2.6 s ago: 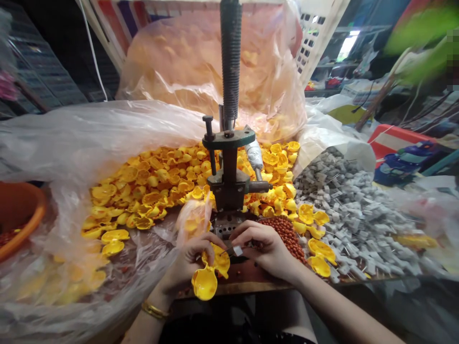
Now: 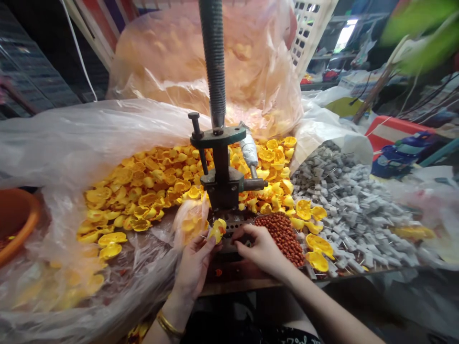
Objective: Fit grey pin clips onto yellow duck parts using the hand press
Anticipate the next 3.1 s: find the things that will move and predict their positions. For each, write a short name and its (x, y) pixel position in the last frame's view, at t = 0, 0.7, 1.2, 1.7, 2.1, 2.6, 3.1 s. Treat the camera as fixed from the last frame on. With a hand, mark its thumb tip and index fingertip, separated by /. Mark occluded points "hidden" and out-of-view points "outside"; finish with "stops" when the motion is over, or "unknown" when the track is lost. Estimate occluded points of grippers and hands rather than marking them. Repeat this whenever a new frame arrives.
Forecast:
yellow plastic duck shell: (217, 229) (215, 220) (213, 219) (209, 222) (191, 222) (213, 232) (213, 231)
grey pin clip: (212, 235) (215, 223) (210, 222) (206, 228) (187, 228) (208, 238) (208, 237)
left hand: (218, 236)/(215, 227) (222, 226)/(221, 218) (218, 225)/(217, 218) (211, 230)/(212, 221) (192, 233)/(189, 223) (210, 239)/(211, 231) (212, 239)/(212, 230)
right hand: (239, 241)/(235, 241) (236, 225)/(236, 230) (248, 208)/(247, 212) (233, 224)/(231, 228) (263, 226)/(258, 226) (271, 231)/(270, 233) (271, 232)/(267, 235)

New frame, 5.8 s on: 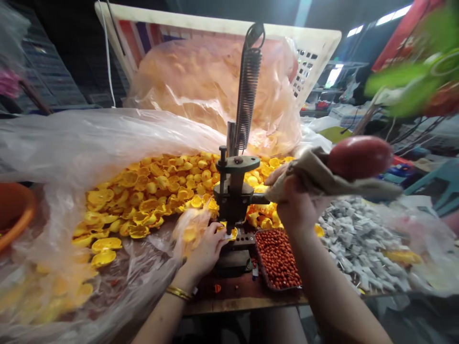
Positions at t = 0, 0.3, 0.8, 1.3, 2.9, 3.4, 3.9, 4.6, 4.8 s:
yellow plastic duck shell: (231, 232) (220, 232) outside (221, 329) hidden hidden hidden hidden hidden
yellow plastic duck shell: hidden hidden hidden hidden hidden hidden (202, 252) (221, 271) (233, 267)
grey pin clip: hidden hidden hidden hidden hidden (319, 204) (222, 296) (224, 292) (233, 282)
left hand: (227, 239)/(231, 240) (222, 234)/(225, 232) outside/(227, 342) (217, 324)/(219, 323) unknown

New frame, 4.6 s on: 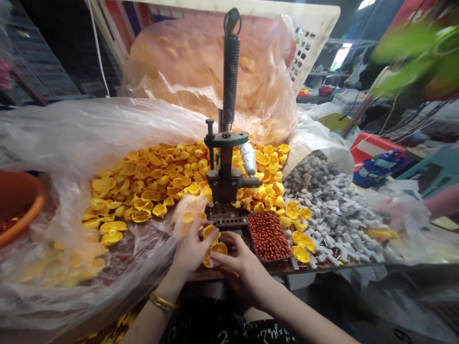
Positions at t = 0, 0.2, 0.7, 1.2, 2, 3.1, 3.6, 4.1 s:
yellow plastic duck shell: (214, 245) (224, 241) (216, 233) (218, 231) (214, 229) (223, 214) (224, 215) hidden
grey pin clip: (215, 261) (224, 253) (211, 236) (212, 235) (209, 233) (218, 215) (218, 216) hidden
cloth-wrapped press lever with red knob: (248, 157) (248, 157) (248, 157) (248, 157) (248, 157) (248, 157) (271, 143) (248, 160)
left hand: (219, 229)/(215, 227) (223, 251)/(224, 239) (214, 236)/(214, 234) (215, 233)/(216, 232) (212, 233)/(211, 232) (223, 217)/(224, 215) (222, 216)/(224, 218) unknown
right hand: (221, 264)/(209, 256) (232, 259)/(224, 239) (252, 227)/(250, 229) (228, 239)/(227, 240) (225, 239)/(225, 243) (257, 173)/(253, 177) (270, 122)/(256, 130) (295, 180)/(293, 181)

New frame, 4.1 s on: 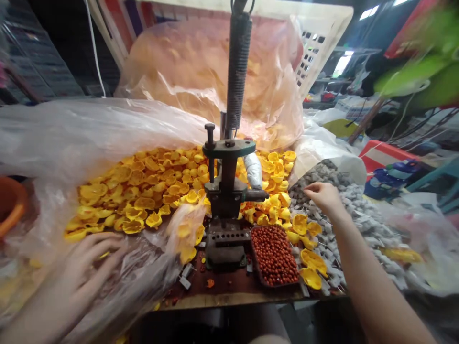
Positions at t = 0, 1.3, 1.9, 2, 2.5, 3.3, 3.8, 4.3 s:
yellow plastic duck shell: (153, 220) (196, 243) (217, 251) (219, 250) (208, 245) (216, 245) (207, 230) (213, 242)
grey pin clip: hidden (286, 216) (248, 236) (241, 239) (205, 258) (209, 251) (204, 236) (207, 246)
right hand: (303, 192)/(300, 192) (284, 220)/(276, 205) (224, 279)/(215, 279) (223, 280)/(213, 282) (266, 239)/(262, 246) (222, 256)/(224, 257) (265, 242)/(263, 243) (254, 243)/(249, 243)

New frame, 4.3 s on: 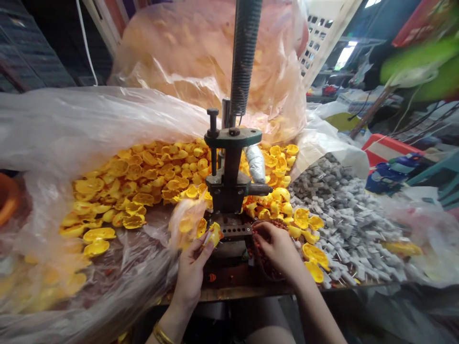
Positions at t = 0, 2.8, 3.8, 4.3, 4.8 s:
yellow plastic duck shell: hidden hidden (217, 245) (216, 245) (209, 238)
grey pin clip: hidden (296, 189) hidden hidden (204, 248)
right hand: (255, 235)/(251, 235) (295, 186)/(295, 189) (215, 266)/(207, 256) (222, 276)/(210, 257) (264, 234)/(264, 237)

